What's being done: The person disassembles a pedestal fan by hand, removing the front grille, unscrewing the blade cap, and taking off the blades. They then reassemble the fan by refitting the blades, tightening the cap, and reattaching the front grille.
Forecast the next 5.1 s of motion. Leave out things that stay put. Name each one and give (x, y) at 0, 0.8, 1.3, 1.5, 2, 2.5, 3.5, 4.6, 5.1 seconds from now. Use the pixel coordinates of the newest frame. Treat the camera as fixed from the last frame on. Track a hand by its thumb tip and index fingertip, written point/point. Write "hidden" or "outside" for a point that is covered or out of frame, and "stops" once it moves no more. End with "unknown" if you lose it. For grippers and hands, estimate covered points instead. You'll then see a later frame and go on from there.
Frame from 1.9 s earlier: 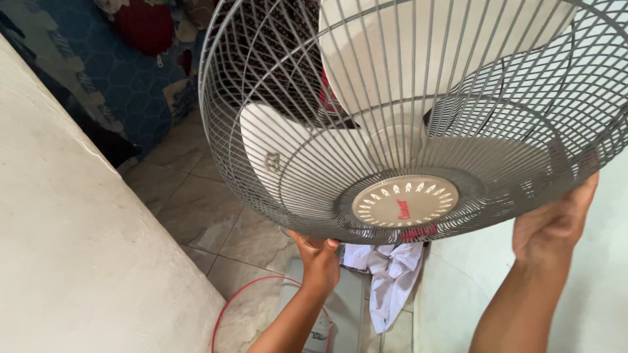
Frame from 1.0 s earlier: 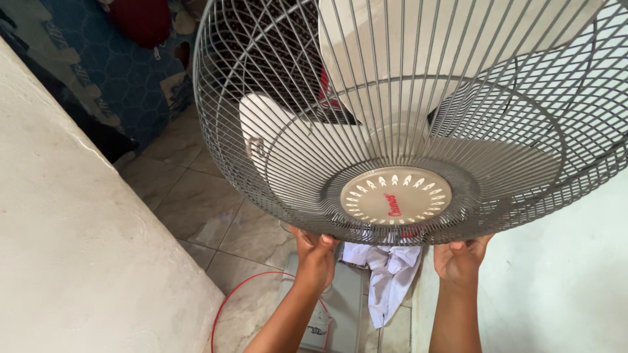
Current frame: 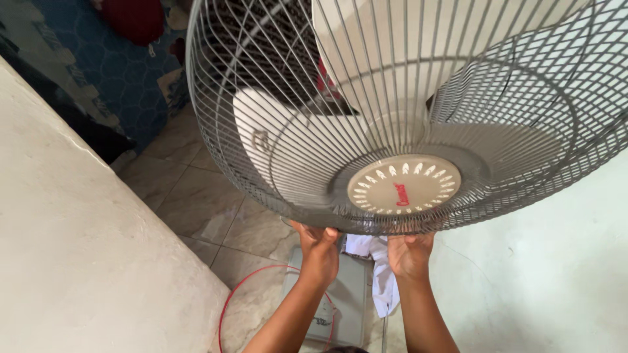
gray wire front fan grille: (406, 122) (403, 120) (398, 122) (396, 114) (401, 112) (400, 112) (400, 113) (400, 123) (400, 123)
left hand: (331, 228)/(302, 199) (330, 229)/(304, 198) (318, 221)/(286, 189) (320, 220)/(284, 186) (324, 218)/(282, 185) (323, 220)/(280, 185) (324, 220)/(282, 185) (275, 204)/(235, 165) (275, 203)/(236, 163)
right hand: (407, 237)/(426, 199) (409, 238)/(431, 201) (408, 236)/(433, 202) (410, 234)/(436, 201) (412, 233)/(438, 197) (411, 231)/(441, 195) (412, 232)/(441, 199) (447, 225)/(492, 197) (451, 226)/(485, 193)

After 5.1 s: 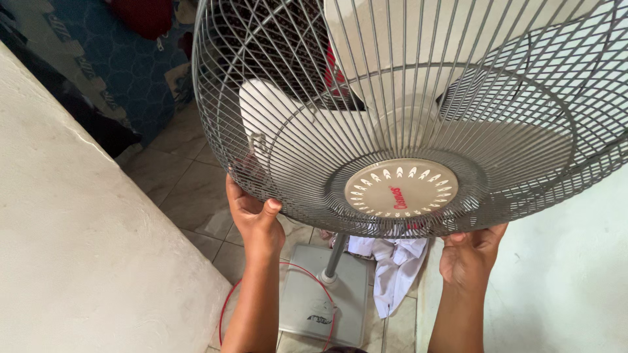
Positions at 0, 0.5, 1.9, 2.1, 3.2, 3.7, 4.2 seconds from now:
gray wire front fan grille: (407, 124) (406, 150) (364, 232) (338, 270) (287, 306) stops
left hand: (279, 200)/(241, 159) (275, 226)/(231, 175) (263, 250)/(250, 218) (246, 267)/(243, 237) outside/(224, 329) (246, 352)/(230, 334) (252, 338)/(229, 332)
right hand: (455, 229)/(491, 197) (463, 249)/(487, 222) (414, 285)/(442, 272) (395, 280)/(432, 275) (359, 328)/(353, 331) (347, 326)/(339, 326) (342, 330)/(337, 331)

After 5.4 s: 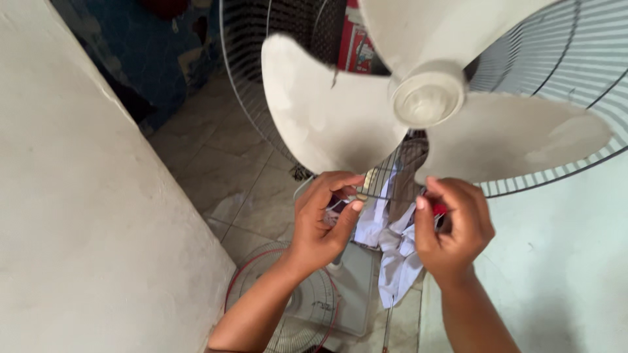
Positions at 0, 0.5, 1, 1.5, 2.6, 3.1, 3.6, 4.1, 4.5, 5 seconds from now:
round white plastic blade cap: (427, 100) (424, 107) (422, 110) (426, 115) (424, 109) (421, 112) (427, 109) (421, 109) stops
left hand: (362, 201)/(360, 177) (400, 145)/(394, 97) (404, 146)/(414, 82) (400, 150)/(420, 89) (410, 142)/(421, 83) (399, 143)/(415, 86) (404, 146)/(423, 86) (406, 150)/(393, 104) (407, 149)/(393, 103) (403, 146)/(390, 101)
right hand: (425, 194)/(433, 179) (406, 139)/(435, 108) (403, 139)/(422, 107) (408, 147)/(426, 111) (434, 126)/(414, 111) (399, 134)/(423, 117) (403, 143)/(424, 115) (412, 147)/(437, 119) (396, 149)/(448, 132) (412, 151)/(440, 128)

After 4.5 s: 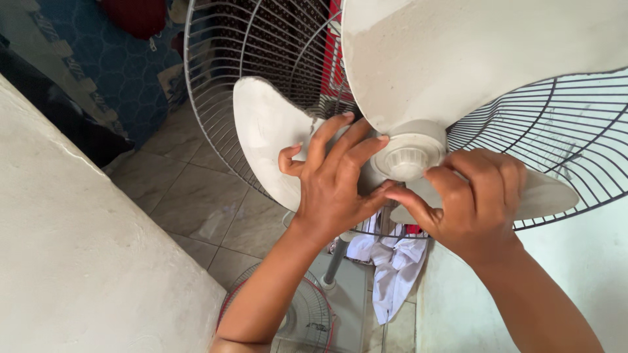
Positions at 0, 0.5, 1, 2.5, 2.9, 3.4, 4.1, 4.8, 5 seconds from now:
right hand: (384, 184)/(435, 169) (400, 184)/(427, 163) (396, 186)/(409, 157) (412, 178)/(408, 165) (398, 186)/(433, 168) (411, 170)/(391, 160) (412, 173)/(392, 165) (401, 184)/(386, 172) (407, 182)/(411, 161)

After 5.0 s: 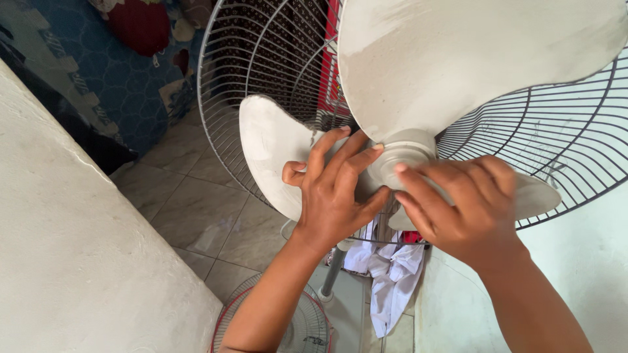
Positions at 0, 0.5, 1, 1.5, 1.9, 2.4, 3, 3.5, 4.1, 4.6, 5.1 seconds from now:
right hand: (402, 190)/(405, 170) (397, 196)/(392, 174) (420, 193)/(432, 191) (415, 199)/(423, 177) (404, 196)/(397, 181) (418, 198)/(422, 185) (418, 185)/(397, 174) (411, 191)/(401, 185) (407, 195)/(412, 170) (403, 194)/(381, 181) (398, 203)/(428, 177)

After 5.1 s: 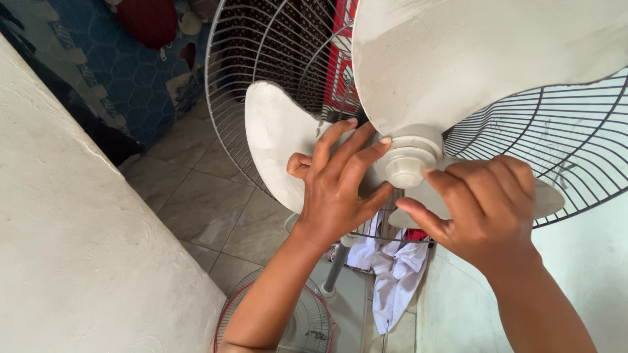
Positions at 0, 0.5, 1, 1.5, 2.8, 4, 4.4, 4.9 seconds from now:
round white plastic blade cap: (408, 163) (410, 163) (409, 163) (409, 163) (409, 163) (412, 178) (430, 179) (437, 185)
right hand: (404, 200)/(435, 174) (415, 188)/(392, 172) (399, 198)/(422, 174) (410, 183)/(396, 167) (408, 191)/(401, 173) (397, 191)/(428, 168) (427, 200)/(448, 164) (453, 205)/(458, 170)

